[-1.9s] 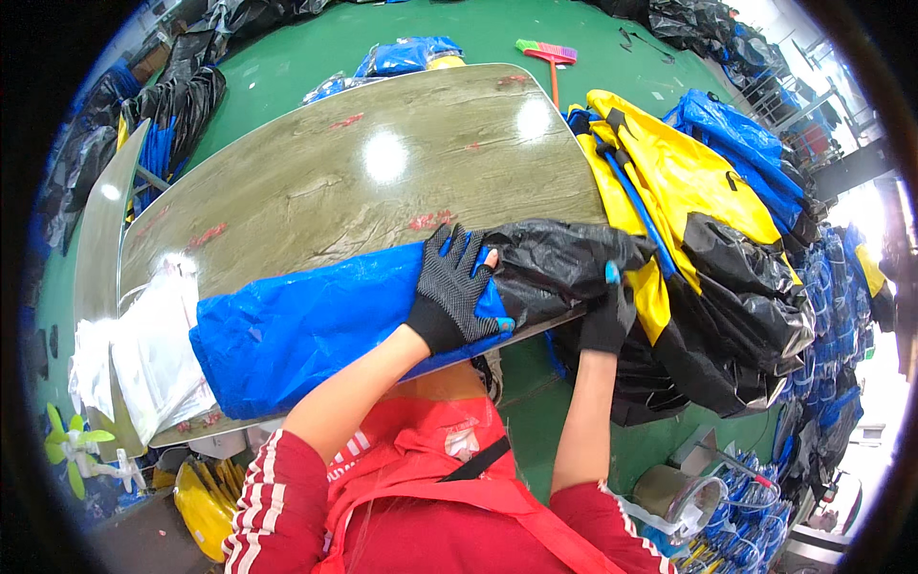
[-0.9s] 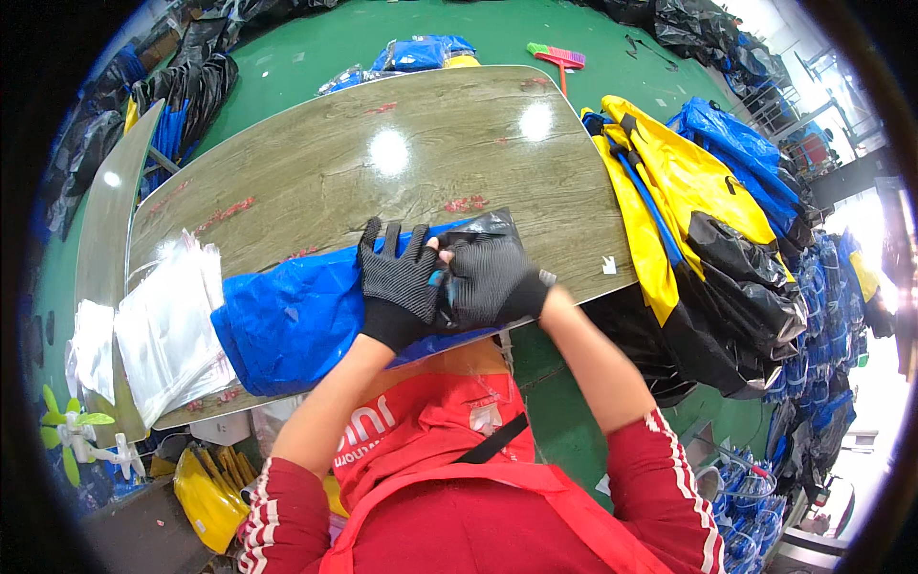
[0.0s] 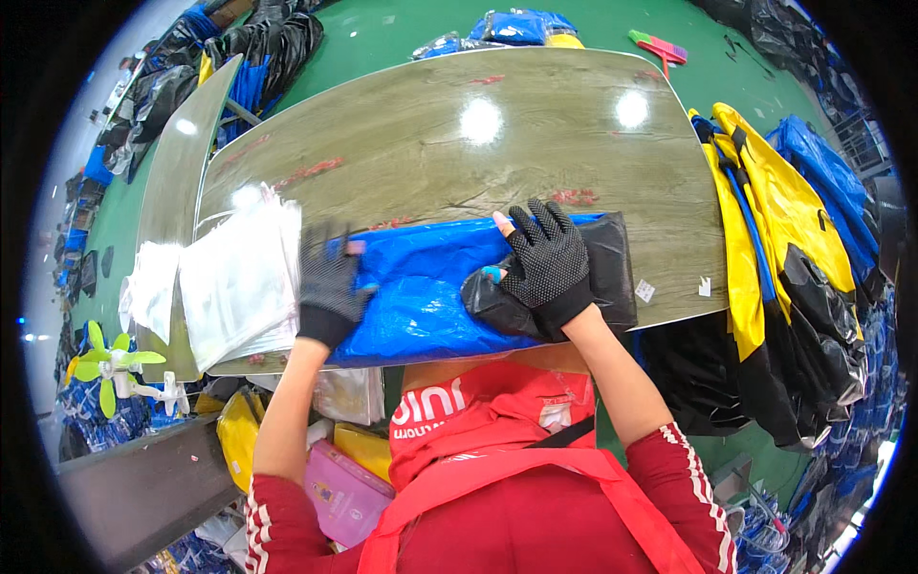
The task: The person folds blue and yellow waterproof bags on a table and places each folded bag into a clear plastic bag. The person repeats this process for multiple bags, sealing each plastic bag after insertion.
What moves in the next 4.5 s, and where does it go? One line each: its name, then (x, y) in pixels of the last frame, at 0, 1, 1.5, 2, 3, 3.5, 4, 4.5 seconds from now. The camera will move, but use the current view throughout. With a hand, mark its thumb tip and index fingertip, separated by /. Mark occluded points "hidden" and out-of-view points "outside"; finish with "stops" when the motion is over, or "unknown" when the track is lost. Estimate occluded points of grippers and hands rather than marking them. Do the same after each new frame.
blue and black waterproof bag: (462, 287) (544, 258) (536, 271) (541, 332) (543, 248) (582, 305) (469, 356) (464, 379)
clear plastic bag: hidden hidden hidden hidden (364, 246) (414, 237) (395, 233) (438, 226)
left hand: (385, 281)/(366, 233) (569, 286)/(590, 232) (559, 291)/(580, 240) (522, 266)/(538, 246) (374, 283)/(368, 274) (449, 290)/(437, 280) (427, 300)/(423, 295) (416, 334)/(416, 311)
right hand: (497, 269)/(501, 216) (496, 312)/(492, 278) (572, 293)/(604, 243) (606, 335)/(594, 312) (605, 284)/(591, 253) (639, 304)/(626, 284) (531, 353)/(534, 316) (530, 290)/(523, 293)

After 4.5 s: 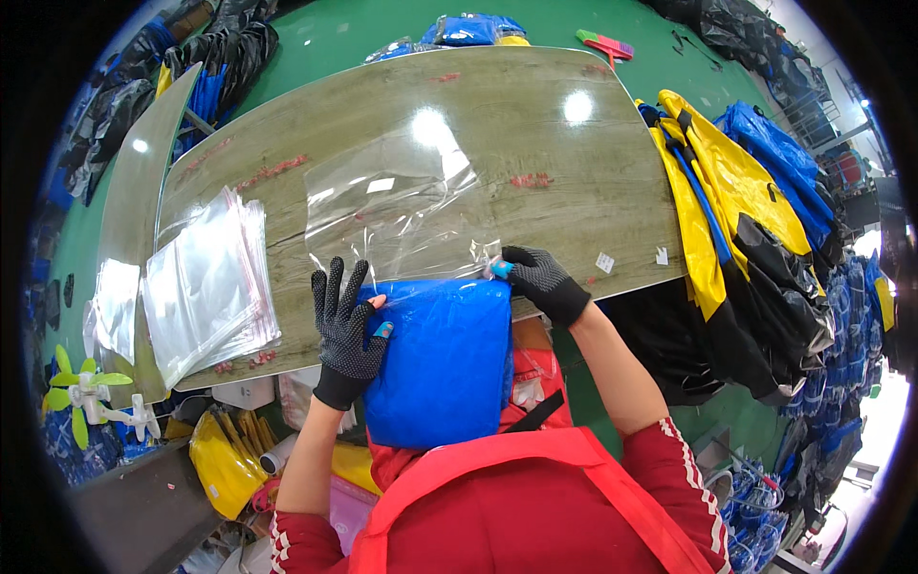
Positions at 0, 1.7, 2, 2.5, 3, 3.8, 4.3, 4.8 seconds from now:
blue and black waterproof bag: (438, 362) (475, 374) (473, 370) (463, 367) (469, 382) (457, 363) (477, 362) (485, 367)
clear plastic bag: (402, 212) (456, 263) (456, 243) (454, 273) (469, 312) (450, 307) (471, 331) (480, 339)
left hand: (386, 321)/(384, 297) (396, 368)/(394, 361) (384, 331)/(384, 317) (419, 412)/(409, 371) (420, 390)/(411, 351) (413, 375)/(415, 355) (426, 375)/(421, 358) (432, 380)/(433, 352)
right hand: (494, 267)/(486, 273) (525, 375)/(521, 360) (524, 345)/(519, 338) (512, 431)/(515, 385) (516, 410)/(507, 370) (515, 379)/(512, 330) (526, 361)/(523, 335) (518, 376)/(516, 340)

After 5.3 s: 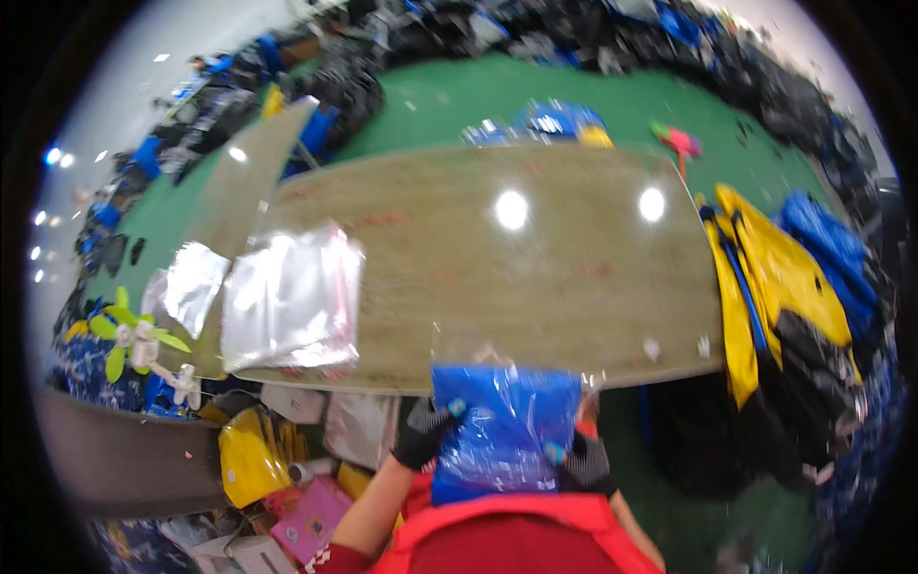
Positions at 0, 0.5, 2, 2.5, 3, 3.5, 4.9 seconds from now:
blue and black waterproof bag: (502, 430) (507, 420) (486, 410) (483, 408) (485, 411) (513, 427) (506, 436)
clear plastic bag: (505, 419) (506, 426) (483, 425) (479, 423) (483, 428) (513, 440) (511, 407)
left hand: (466, 419)/(471, 404) (471, 466)/(472, 421) (442, 381)/(435, 370) (436, 374)/(433, 362) (422, 357)/(433, 330) (512, 420)/(490, 370) (468, 306)/(470, 316)
right hand: (553, 435)/(555, 408) (604, 411)/(560, 397) (548, 373)/(543, 358) (546, 383)/(545, 370) (505, 401)/(517, 344) (505, 393)/(519, 351) (576, 315)/(571, 315)

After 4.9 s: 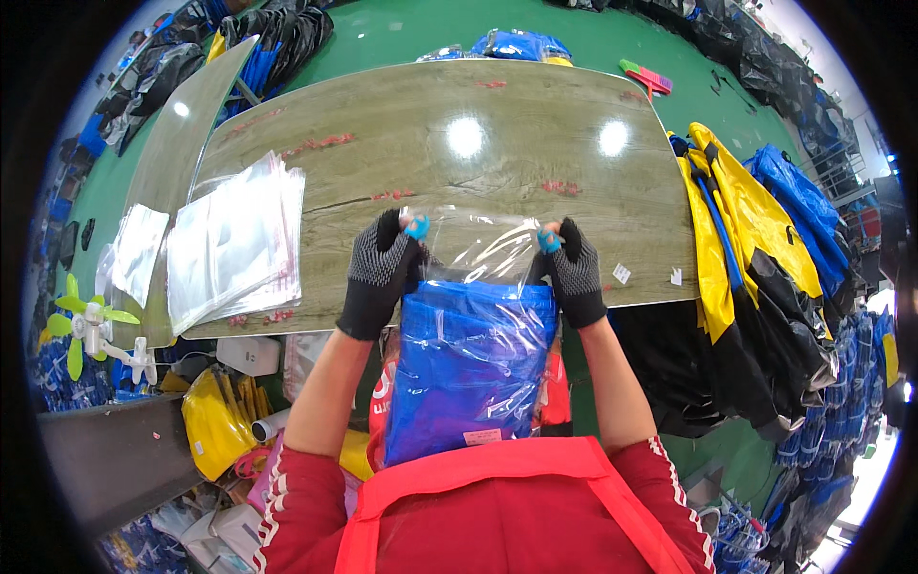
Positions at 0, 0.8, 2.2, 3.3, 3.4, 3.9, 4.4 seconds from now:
blue and black waterproof bag: (470, 370) (464, 352) (478, 327) (493, 317) (493, 320) (493, 338) (496, 349)
clear plastic bag: (473, 337) (466, 315) (478, 298) (494, 302) (491, 306) (491, 328) (496, 339)
left hand: (420, 223)/(422, 235) (399, 263)/(406, 260) (410, 196)/(422, 192) (359, 242)/(354, 202) (404, 224)/(394, 170) (412, 296)/(414, 275) (448, 272)/(444, 264)
right hand: (541, 233)/(535, 234) (504, 183)/(468, 197) (432, 192)/(431, 180) (587, 279)/(568, 275) (589, 276)/(568, 271) (565, 309)/(553, 298) (527, 287)/(527, 266)

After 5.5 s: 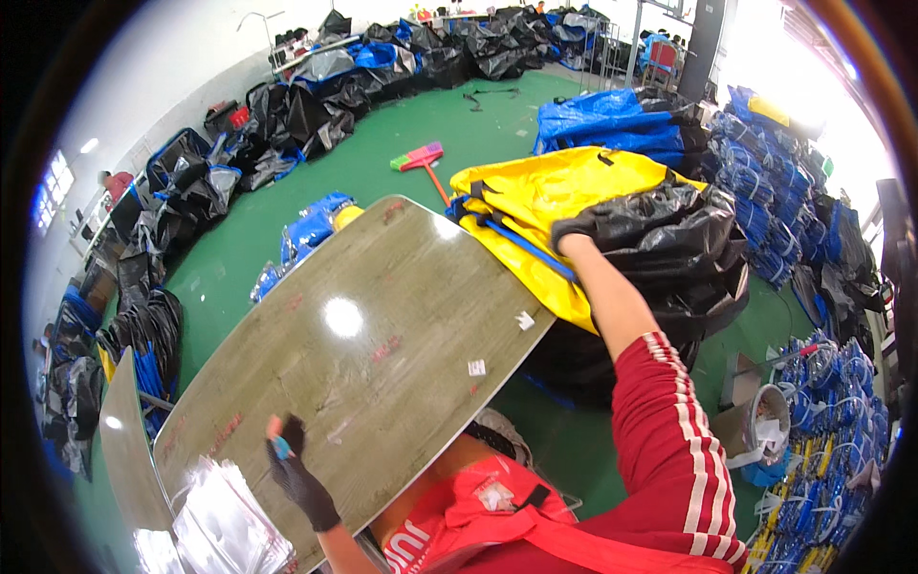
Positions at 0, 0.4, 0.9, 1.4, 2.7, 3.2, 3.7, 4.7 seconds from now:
yellow and black waterproof bag: (602, 212) (482, 248) (373, 436) (369, 433) (349, 447) (370, 436) (346, 435) (362, 458)
left hand: (279, 443)/(281, 419) (296, 409)/(325, 395) (274, 546)/(272, 527) outside (417, 423)/(410, 396) (361, 415)/(340, 394) (240, 461)/(230, 460) (319, 417)/(304, 399)
right hand: (539, 212)/(543, 204) (533, 362)/(522, 349) (485, 305)/(497, 293) (475, 298)/(495, 276) (404, 312)/(423, 282) (453, 332)/(431, 315) (445, 315)/(434, 282) (438, 364)/(403, 367)

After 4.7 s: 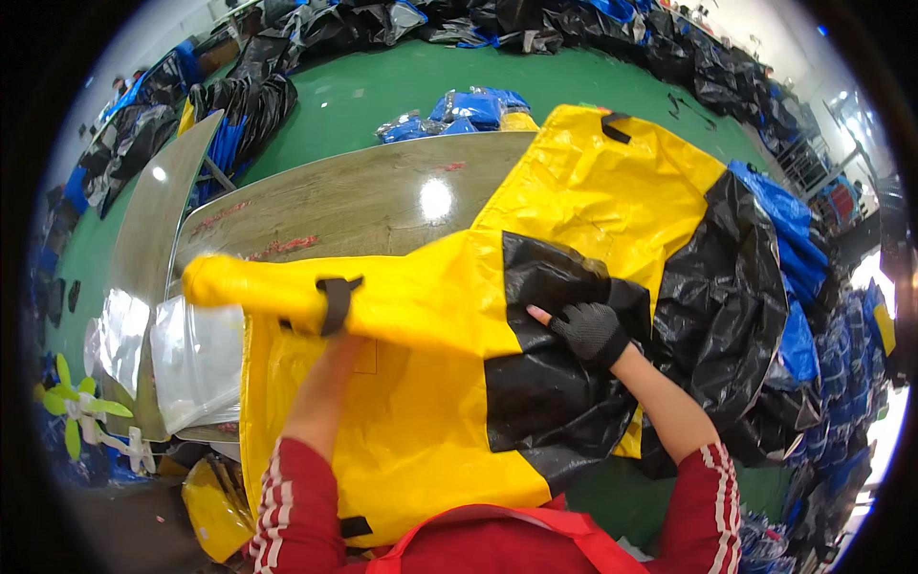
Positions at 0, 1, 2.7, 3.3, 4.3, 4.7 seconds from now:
yellow and black waterproof bag: (430, 366) (431, 370) (428, 333) (457, 336) (445, 355) (431, 360)
left hand: (403, 292)/(399, 264) (353, 318)/(348, 289) (259, 434)/(239, 412) (351, 364)/(346, 323) (495, 385)/(513, 356) (328, 430)/(338, 388)
right hand: (564, 325)/(532, 306) (525, 307)/(526, 271) (529, 328)/(548, 306) (553, 332)/(568, 315) (480, 303)/(501, 291) (478, 281)/(494, 274)

